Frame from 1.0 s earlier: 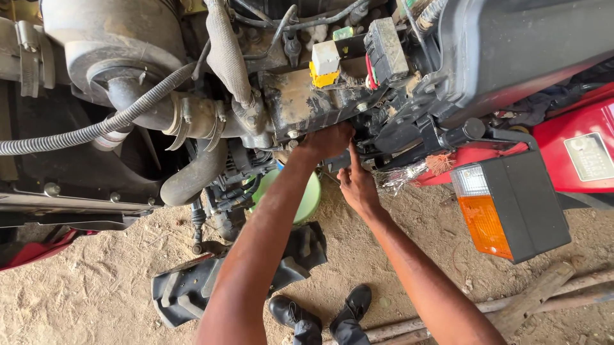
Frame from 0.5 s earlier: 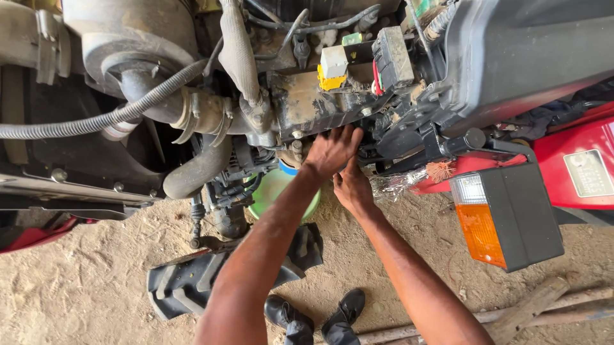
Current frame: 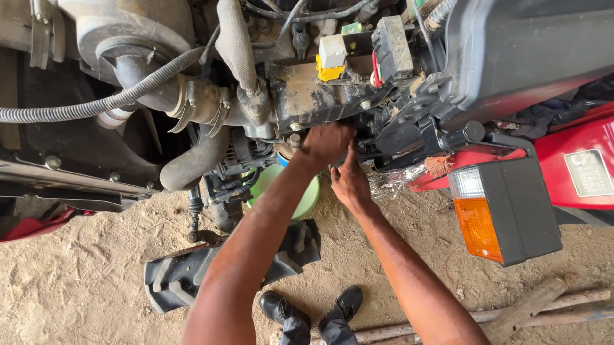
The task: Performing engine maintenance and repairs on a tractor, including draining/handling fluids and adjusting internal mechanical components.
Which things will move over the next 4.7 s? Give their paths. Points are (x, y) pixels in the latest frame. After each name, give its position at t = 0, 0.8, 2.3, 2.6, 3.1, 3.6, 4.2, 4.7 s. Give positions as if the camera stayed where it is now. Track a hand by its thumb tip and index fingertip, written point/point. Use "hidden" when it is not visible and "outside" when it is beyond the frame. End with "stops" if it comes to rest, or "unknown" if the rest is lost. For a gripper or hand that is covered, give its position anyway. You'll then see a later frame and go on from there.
dark cylindrical filter: (341, 158) hidden (341, 151) (343, 148) (345, 143) hidden hidden (339, 161)
left hand: (347, 136)/(347, 128) (340, 142)/(349, 129) (347, 123)/(344, 124) (347, 128)/(348, 121) (334, 150)/(340, 135) (311, 153)/(320, 129) (322, 162)/(323, 147) (325, 169)/(322, 157)
right hand: (333, 169)/(357, 137) (330, 169)/(351, 143) (332, 157)/(346, 138) (349, 140)/(341, 138) (361, 130)/(350, 143) (353, 132)/(348, 133) (356, 142)/(355, 141) (358, 164)/(350, 157)

